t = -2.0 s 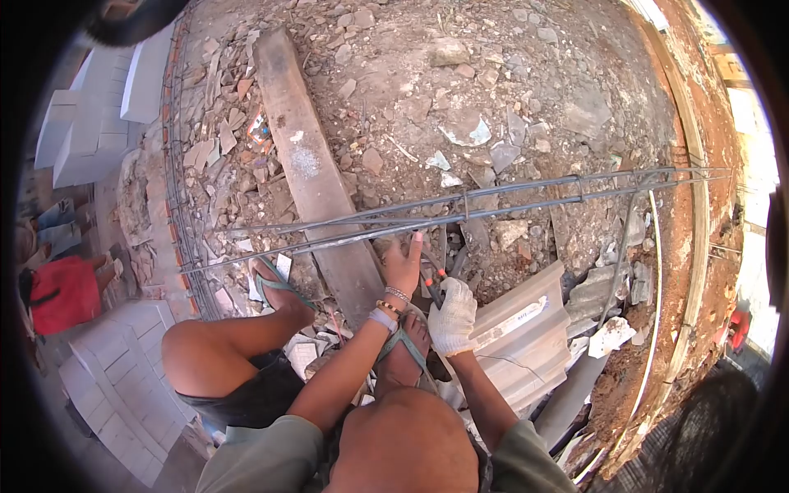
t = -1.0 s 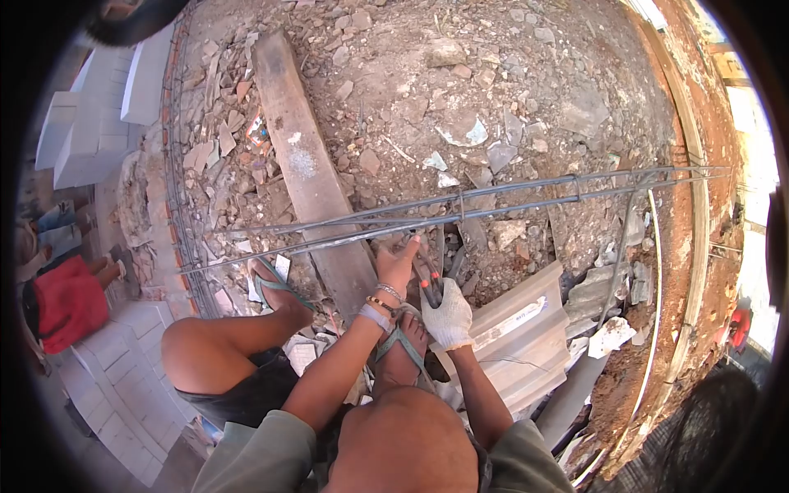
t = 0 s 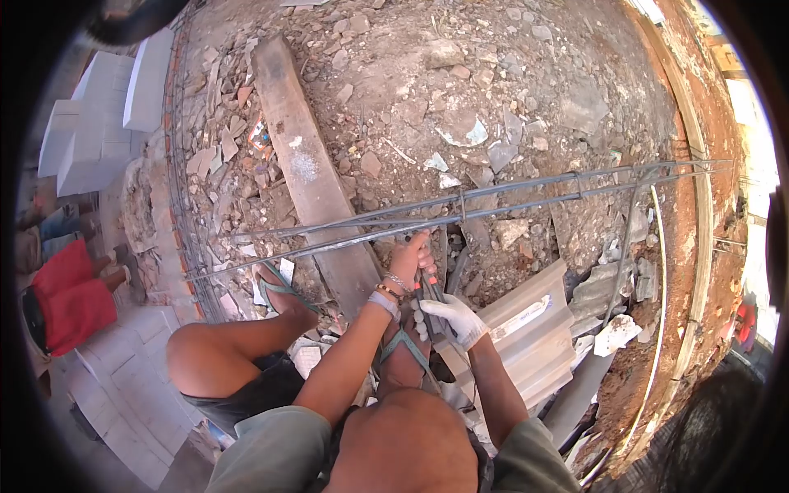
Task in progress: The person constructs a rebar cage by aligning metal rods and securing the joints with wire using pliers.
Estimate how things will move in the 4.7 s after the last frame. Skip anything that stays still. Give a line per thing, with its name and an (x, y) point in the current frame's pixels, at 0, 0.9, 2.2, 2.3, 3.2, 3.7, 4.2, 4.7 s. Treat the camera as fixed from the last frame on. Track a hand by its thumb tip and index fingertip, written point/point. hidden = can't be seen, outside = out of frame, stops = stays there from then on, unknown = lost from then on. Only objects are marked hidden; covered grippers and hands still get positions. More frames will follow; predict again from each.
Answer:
pliers with black and orange handles: (429, 276) (427, 287) (445, 259) (446, 261) (426, 274) (434, 271) (438, 261) (439, 271)
thin tie wire: (496, 330) hidden hidden hidden (482, 341) (484, 332) (508, 314) (500, 334)
left hand: (429, 231)/(420, 247) (425, 240)/(422, 254) (430, 228)/(431, 242) (430, 229)/(431, 243) (412, 258)/(410, 269) (436, 250)/(434, 260) (436, 239)/(434, 249) (438, 245)/(433, 253)
right hand: (426, 302)/(416, 308) (429, 317)/(420, 309) (459, 296)/(468, 298) (457, 295)/(467, 299) (429, 297)/(426, 287) (430, 302)/(432, 305) (452, 302)/(454, 304) (446, 307)/(444, 310)

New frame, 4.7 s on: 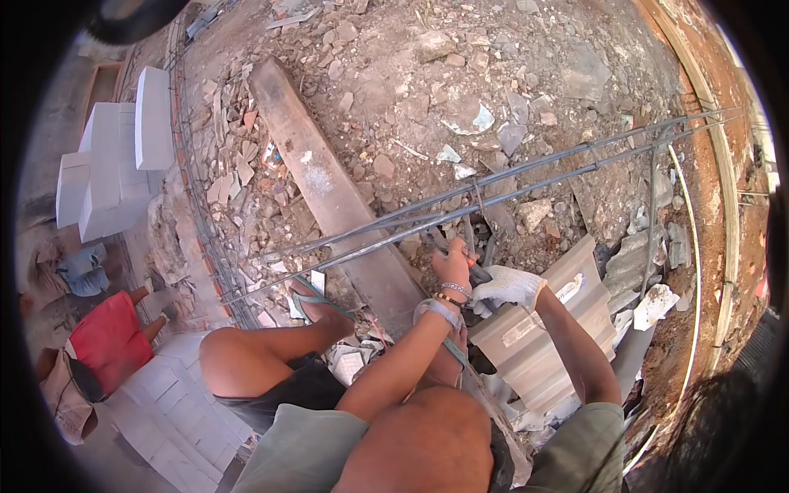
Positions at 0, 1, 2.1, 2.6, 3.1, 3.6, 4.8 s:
pliers with black and orange handles: (465, 263) (465, 276) (476, 265) (473, 256) (473, 255) (469, 261) (451, 274)
thin tie wire: (533, 319) (506, 341) (526, 328) (543, 310) (547, 308) (550, 332) hidden
left hand: (460, 237)/(457, 246) (449, 228)/(449, 254) (461, 228)/(454, 248) (455, 225)/(454, 242) (457, 226)/(457, 242) (457, 232)/(460, 250) (452, 242)/(443, 256)
right hand: (474, 299)/(474, 301) (466, 301)/(463, 307) (476, 293)/(487, 295) (489, 291)/(494, 287) (490, 288)/(500, 287) (477, 292)/(485, 272) (435, 312)/(444, 322)

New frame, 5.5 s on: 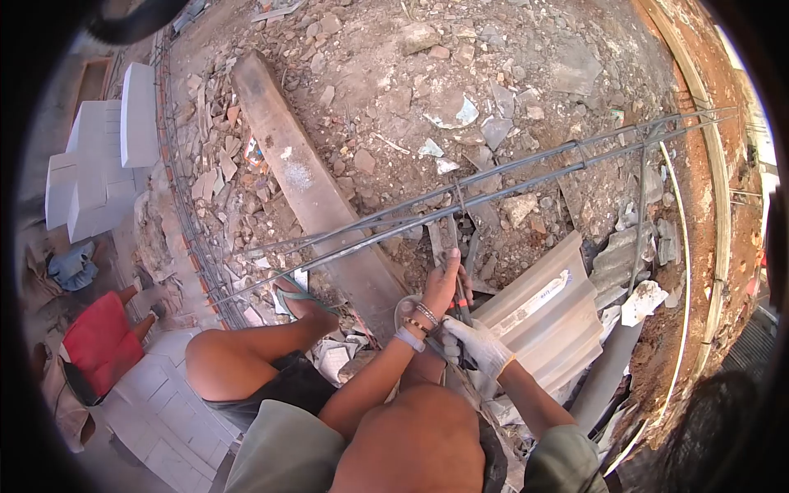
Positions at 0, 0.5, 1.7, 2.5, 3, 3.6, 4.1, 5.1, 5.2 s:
pliers with black and orange handles: (460, 293) (514, 322) (525, 317) stops
long steel rebar cage: (460, 195) (460, 195) (460, 195) (466, 197) (446, 186) stops
left hand: (456, 251)/(463, 277) (485, 283)/(481, 294) (325, 273)/(298, 272) (329, 270)/(316, 270) (319, 273)/(311, 279) (318, 271)/(321, 276) (325, 264)/(312, 283) stops
right hand: (446, 318)/(449, 333) (519, 329)/(496, 319) (444, 309)/(435, 304) (370, 304)/(362, 303) (346, 292)/(338, 291) (343, 290)/(337, 290) (348, 292)/(341, 291) (347, 285)/(341, 281) (348, 286)/(342, 282)

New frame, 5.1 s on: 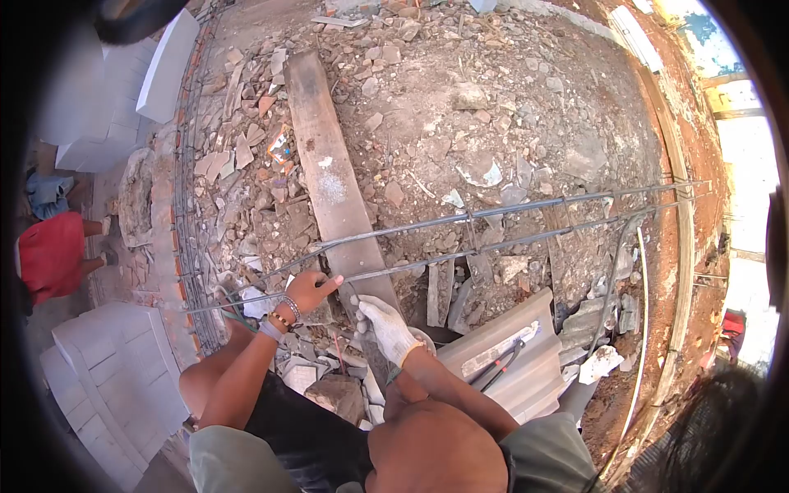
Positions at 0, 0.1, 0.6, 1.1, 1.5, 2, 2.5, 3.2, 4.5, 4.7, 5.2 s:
thin tie wire: (354, 292) (352, 291) (350, 292) (341, 287) (338, 284) (337, 280) (338, 282) (337, 285) (342, 292) stops
left hand: (342, 280)/(319, 292) (343, 279)/(321, 293) (334, 271)/(328, 283) (336, 281)/(333, 283) (334, 281)/(331, 278) (334, 283)/(335, 276) (333, 284)/(332, 275) (333, 273)/(329, 269) (345, 295)/(339, 301) (346, 297)/(337, 301) (346, 295)/(341, 294)
right hand: (362, 304)/(354, 299) (363, 304)/(355, 300) (358, 306)/(351, 304) (344, 293)/(336, 292) (342, 293)/(336, 294) (339, 291)/(329, 293) (340, 292)/(334, 293) (343, 286)/(337, 285) (346, 296)/(345, 299) (349, 301)/(344, 303) (348, 307)/(347, 303)

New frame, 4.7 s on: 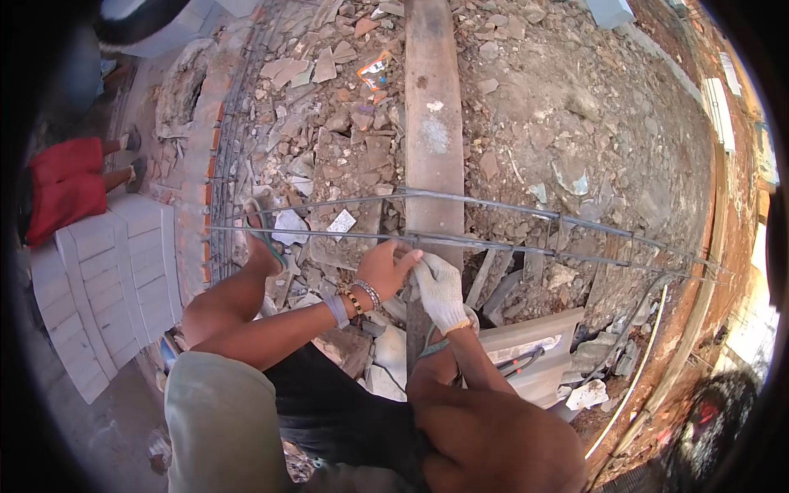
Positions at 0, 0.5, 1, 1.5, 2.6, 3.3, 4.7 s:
pliers with black and orange handles: (518, 362) (518, 362) (518, 362) (518, 362) (518, 362) (520, 363) (442, 301)
thin tie wire: (415, 251) (417, 253) (416, 254) (415, 255) (414, 255) (415, 279) (417, 266)
left hand: (420, 256)/(403, 256) (420, 254)/(409, 250) (417, 250)/(414, 255) (416, 246)/(408, 263) (420, 262)/(406, 270) (422, 267)/(417, 271) (424, 281)/(408, 263)
right hand: (420, 262)/(411, 261) (417, 267)/(414, 263) (422, 273)/(417, 270) (414, 276)/(408, 276) (522, 321)/(540, 314) (508, 364)/(527, 366) (450, 322)/(444, 302)

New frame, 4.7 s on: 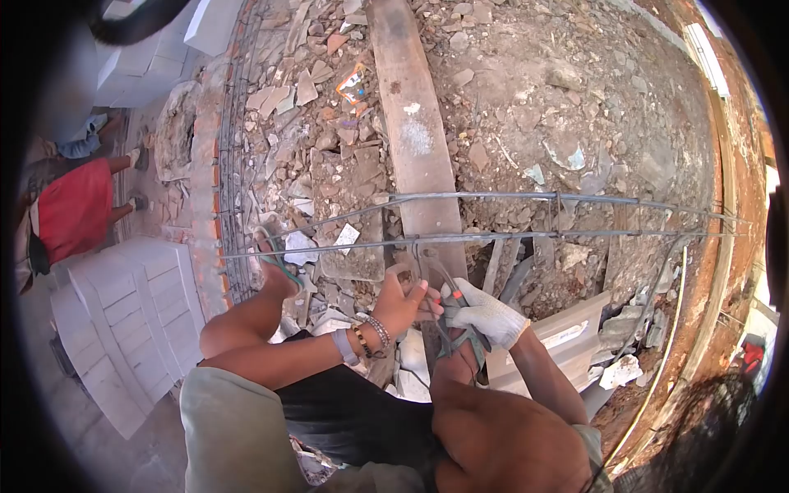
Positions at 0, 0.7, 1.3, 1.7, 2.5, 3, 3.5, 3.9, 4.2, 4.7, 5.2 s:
pliers with black and orange handles: (449, 299) (432, 303) (428, 300) (424, 300) (421, 298) (426, 298) (430, 301) (444, 299) (461, 281) (429, 299) (445, 298)
thin tie wire: (418, 269) (412, 260) (413, 257) (411, 252) (412, 248) (415, 247) (415, 248) (417, 247) (520, 369) (477, 354) hidden
left hand: (425, 282)/(409, 267) (424, 286)/(404, 252) (413, 283)/(410, 254) (404, 286)/(405, 254) (432, 266)/(414, 263) (433, 244)/(431, 274) (442, 252)/(433, 269) (450, 253)/(447, 262) (453, 249)/(453, 271) (435, 265)/(417, 285) (439, 263)/(440, 281)
right hand: (456, 320)/(447, 301) (435, 328)/(432, 297) (438, 323)/(428, 297) (435, 328)/(423, 302) (415, 309)/(426, 298) (410, 321)/(428, 299) (442, 310)/(464, 304) (432, 318)/(449, 311) (444, 309)/(468, 291) (432, 318)/(416, 322) (435, 328)/(439, 323)

